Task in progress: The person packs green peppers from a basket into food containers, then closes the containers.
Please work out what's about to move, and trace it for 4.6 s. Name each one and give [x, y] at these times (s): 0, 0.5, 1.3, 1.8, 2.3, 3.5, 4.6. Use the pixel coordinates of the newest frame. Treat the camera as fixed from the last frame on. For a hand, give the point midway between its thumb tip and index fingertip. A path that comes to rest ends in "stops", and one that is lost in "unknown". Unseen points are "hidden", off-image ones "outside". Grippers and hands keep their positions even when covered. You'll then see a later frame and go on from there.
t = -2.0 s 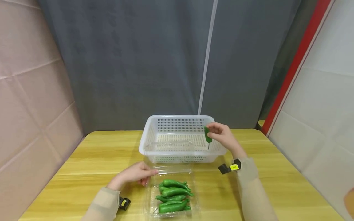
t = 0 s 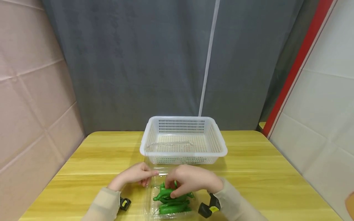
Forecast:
green pepper: [169, 194] [169, 199] [170, 201] stops
right hand: [169, 196] [170, 202] [171, 204] [172, 204] [172, 205] [173, 204] [194, 173]

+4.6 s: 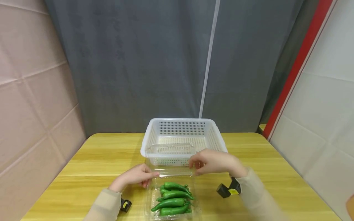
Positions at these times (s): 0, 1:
right hand: [194, 174] [195, 141]

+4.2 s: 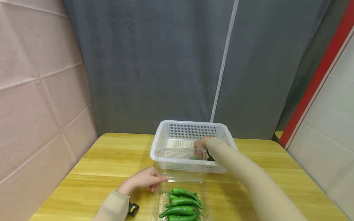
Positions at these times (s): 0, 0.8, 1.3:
pair of green peppers: [196, 158] [202, 156] [208, 150]
right hand: [198, 159] [201, 152] [207, 148]

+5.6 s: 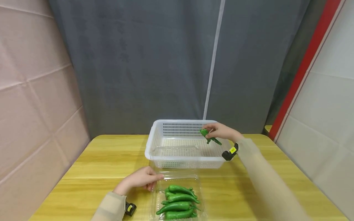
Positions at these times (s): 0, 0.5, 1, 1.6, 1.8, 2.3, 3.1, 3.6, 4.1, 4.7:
pair of green peppers: [209, 136] [212, 139] [214, 141] [216, 140] [216, 140] [215, 146] [187, 180] [181, 197] [179, 206] [178, 206]
right hand: [204, 133] [208, 136] [211, 138] [213, 136] [213, 135] [212, 143] [179, 183] [172, 204] [171, 210] [171, 213]

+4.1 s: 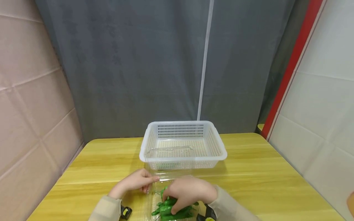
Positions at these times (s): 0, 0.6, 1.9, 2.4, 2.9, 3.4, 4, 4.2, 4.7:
right hand: [168, 211] [168, 214] [170, 211] [171, 212] [173, 207] [179, 205] [179, 207] [179, 207] [177, 199]

